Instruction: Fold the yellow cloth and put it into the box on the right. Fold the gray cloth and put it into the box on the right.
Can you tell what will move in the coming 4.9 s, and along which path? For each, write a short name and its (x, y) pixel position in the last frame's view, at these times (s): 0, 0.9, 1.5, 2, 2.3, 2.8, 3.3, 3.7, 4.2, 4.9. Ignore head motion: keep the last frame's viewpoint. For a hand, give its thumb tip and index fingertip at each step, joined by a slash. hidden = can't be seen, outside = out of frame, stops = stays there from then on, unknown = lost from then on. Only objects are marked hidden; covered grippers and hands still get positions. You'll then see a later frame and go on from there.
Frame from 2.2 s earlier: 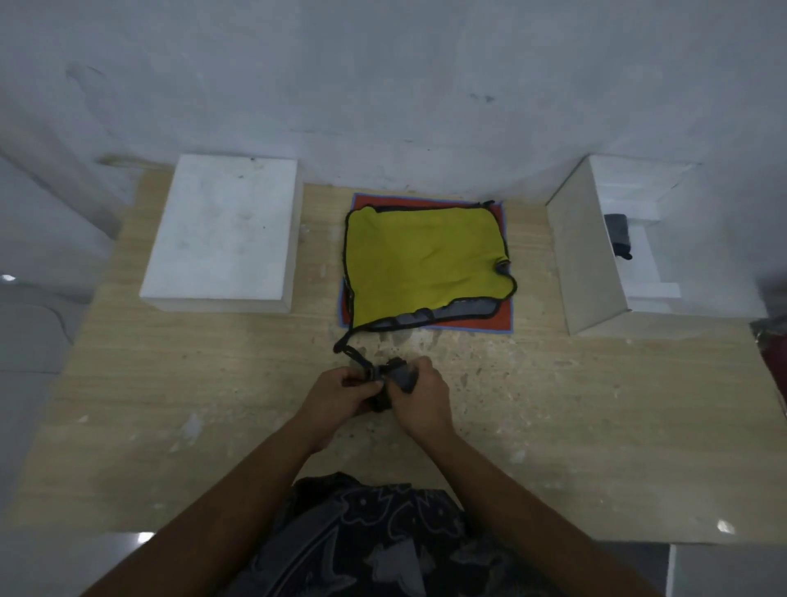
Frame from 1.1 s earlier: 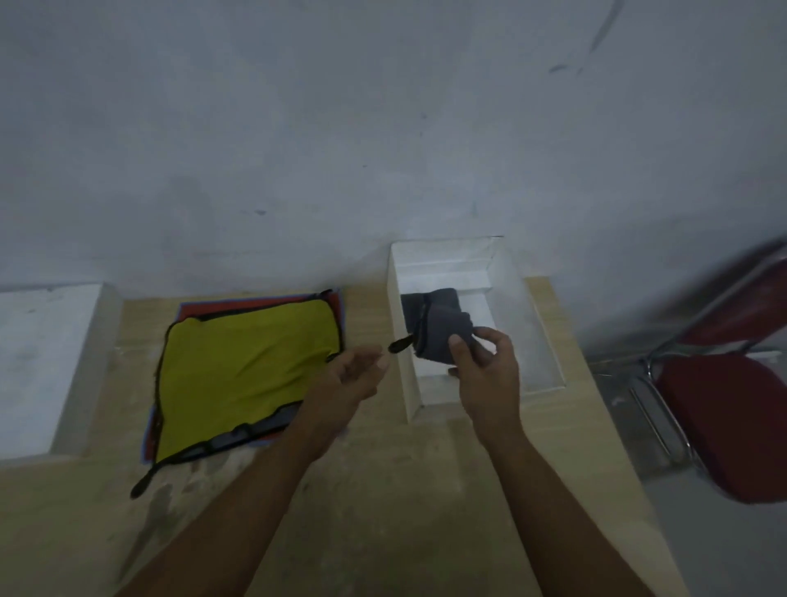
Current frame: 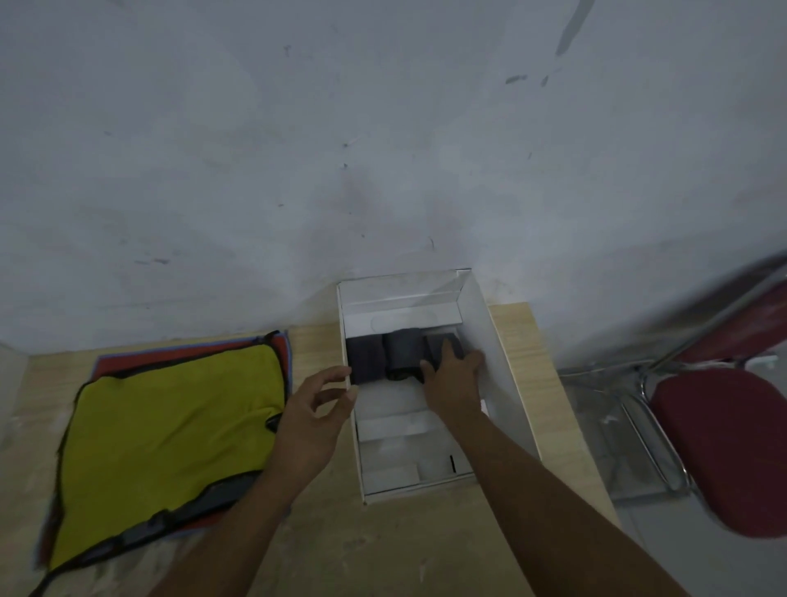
yellow cloth with gray back: (168, 443) (168, 443) (172, 440) (180, 433) (171, 438) (138, 530) outside outside outside outside
left hand: (351, 390)/(352, 370) (221, 474)/(224, 457) (61, 561)/(71, 545) (44, 551)/(49, 541) (18, 529)/(38, 515) outside outside outside outside outside
right hand: (426, 360)/(451, 345) (321, 404)/(323, 403) (235, 486)/(242, 469) (267, 455)/(285, 435) (268, 443)/(276, 440) (260, 539)/(230, 558) outside outside (272, 571)/(289, 540) outside

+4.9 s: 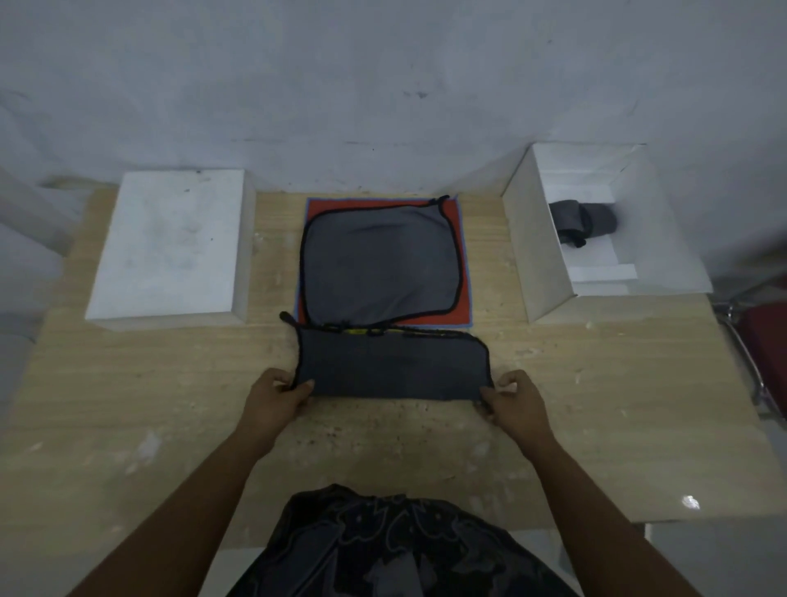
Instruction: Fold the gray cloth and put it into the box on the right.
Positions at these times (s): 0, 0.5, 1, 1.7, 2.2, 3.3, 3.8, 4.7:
yellow cloth with gray back: (392, 364) (393, 383) (390, 368) (396, 369) (369, 370) (350, 371) (337, 364) (320, 362)
left hand: (311, 381)/(295, 386) (310, 399)/(307, 378) (311, 357)/(289, 354) (316, 365)/(315, 368) (313, 371)/(312, 375) (308, 377)/(312, 371) (308, 381)/(309, 378) (312, 366)/(319, 375)
right hand: (483, 391)/(495, 389) (491, 395)/(487, 391) (477, 354)/(493, 361) (479, 371)/(488, 370) (434, 370)/(442, 368) (397, 370)/(419, 358) (375, 356)/(392, 350) (333, 363)/(345, 347)

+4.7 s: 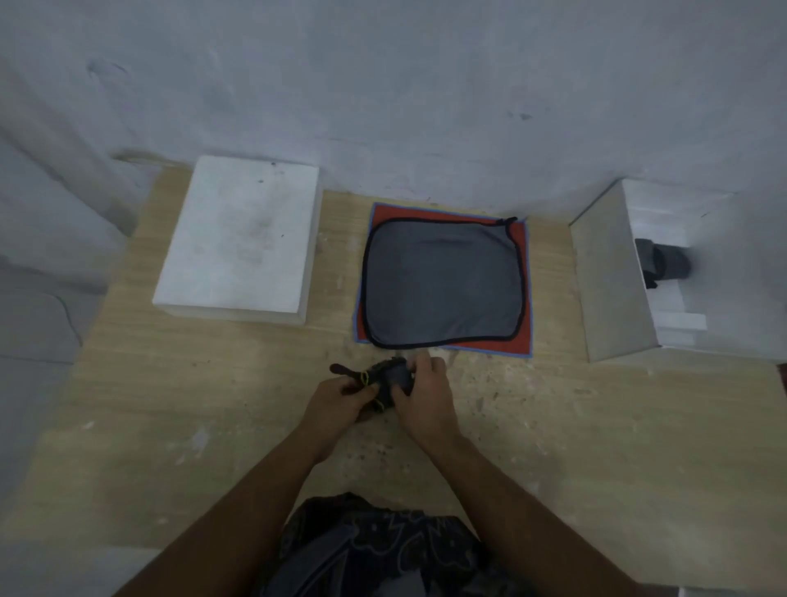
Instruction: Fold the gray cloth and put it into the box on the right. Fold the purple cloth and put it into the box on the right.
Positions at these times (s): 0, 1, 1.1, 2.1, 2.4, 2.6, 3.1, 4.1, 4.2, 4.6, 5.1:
yellow cloth with gray back: (387, 380) (721, 321) (755, 302) (638, 281) (640, 286) (640, 286) (640, 286) hidden hidden hidden hidden
purple cloth with gray back: (443, 282) (443, 282) (443, 282) (443, 282) (443, 282) (443, 282) (445, 281) (443, 284) (441, 284) (447, 282) (450, 357)
left hand: (376, 382)/(380, 391) (641, 344)/(628, 307) (649, 322)/(647, 296) (665, 289)/(634, 270) (624, 290)/(616, 286) (580, 291)/(570, 290) (406, 332)/(385, 328) (387, 318)/(381, 325) (386, 322)/(368, 322) (386, 310)/(379, 312) (384, 398)/(378, 397)
right hand: (395, 381)/(408, 366) (717, 328)/(731, 313) (747, 307)/(754, 293) (613, 282)/(636, 293) (685, 248)/(680, 256) (687, 234)/(675, 243) (527, 310)/(535, 310) (516, 303)/(521, 306) (515, 303)/(522, 304) (522, 308)/(523, 309) (549, 409)/(543, 396)

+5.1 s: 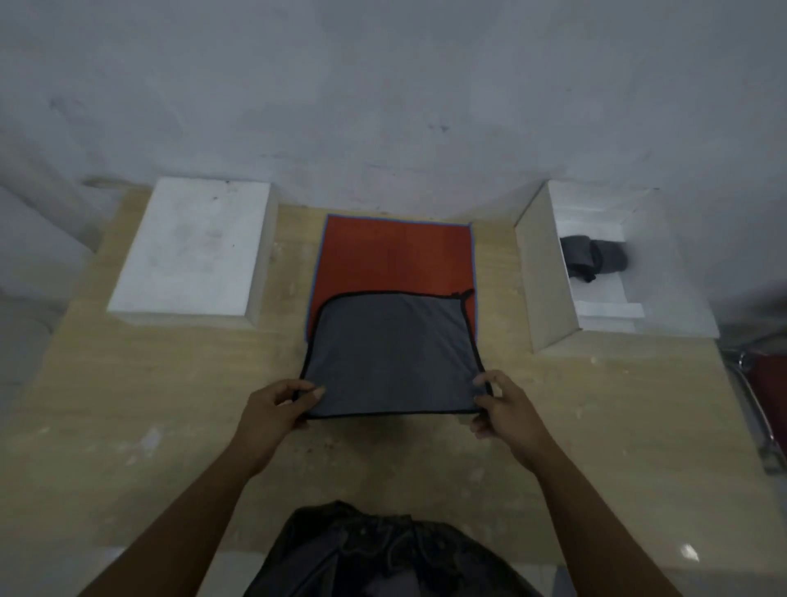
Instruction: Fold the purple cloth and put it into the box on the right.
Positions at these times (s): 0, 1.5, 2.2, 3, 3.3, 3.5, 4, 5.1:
purple cloth with gray back: (392, 354) (398, 377) (396, 393) (401, 377) (403, 377) (400, 384) (396, 399) (371, 400)
left hand: (321, 394)/(316, 393) (334, 382)/(320, 390) (326, 403)/(327, 385) (336, 350)/(335, 363) (325, 345)/(331, 364) (322, 357)/(324, 367) (325, 382)/(323, 389) (322, 395)/(324, 393)
right hand: (481, 398)/(474, 386) (464, 400)/(480, 396) (480, 428)/(471, 407) (476, 361)/(478, 379) (486, 363)/(484, 375) (482, 371)/(486, 386) (475, 391)/(483, 395) (413, 391)/(427, 376)

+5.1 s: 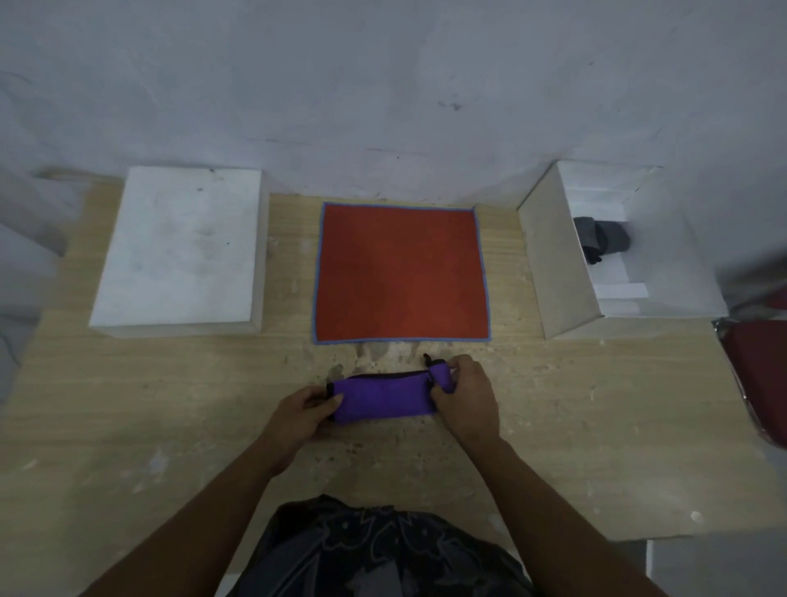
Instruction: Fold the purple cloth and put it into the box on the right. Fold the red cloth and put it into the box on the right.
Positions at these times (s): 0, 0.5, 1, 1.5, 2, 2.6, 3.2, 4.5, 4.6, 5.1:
purple cloth with gray back: (389, 395) (380, 397) (366, 395) (368, 395) (471, 356) (664, 258) (602, 265) (591, 265) stops
left hand: (342, 396)/(341, 393) (343, 401)/(341, 397) (345, 397)/(344, 401) (385, 388)/(364, 390) (467, 358)/(450, 343) (601, 264)/(596, 256) (600, 249)/(587, 242) (532, 283)/(526, 279) (496, 292)/(491, 290) (351, 344)/(328, 334)
right hand: (436, 385)/(449, 368) (408, 394)/(430, 370) (376, 388)/(400, 372) (385, 398)/(383, 378) (489, 362)/(484, 353) (678, 256)/(681, 243) (614, 261)/(610, 269) (608, 207)/(605, 213) (570, 224)/(565, 233) (474, 318)/(479, 311)

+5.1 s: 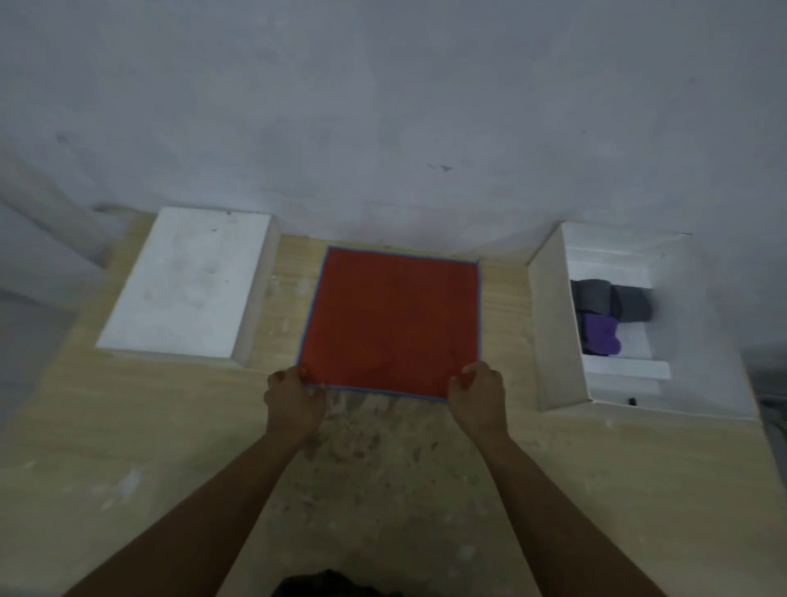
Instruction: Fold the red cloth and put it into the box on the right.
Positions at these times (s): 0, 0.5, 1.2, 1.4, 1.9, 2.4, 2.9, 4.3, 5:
red cloth with blue trim: (393, 321) (390, 322) (387, 399) (382, 429) (389, 417) (395, 398) (392, 396) (389, 431) (389, 427)
left hand: (322, 392)/(304, 378) (311, 373)/(309, 368) (292, 465)/(293, 456) (282, 487)/(277, 472) (302, 408)/(305, 407) (315, 348)/(312, 343) (312, 391)/(300, 390) (300, 409)/(302, 399) (312, 410)/(287, 396)
right hand: (453, 381)/(461, 373) (455, 382)/(464, 375) (455, 500)/(463, 477) (468, 534)/(465, 534) (486, 447)/(477, 443) (489, 375)/(482, 378) (482, 411)/(492, 411) (480, 441)/(486, 438) (462, 439)/(483, 447)

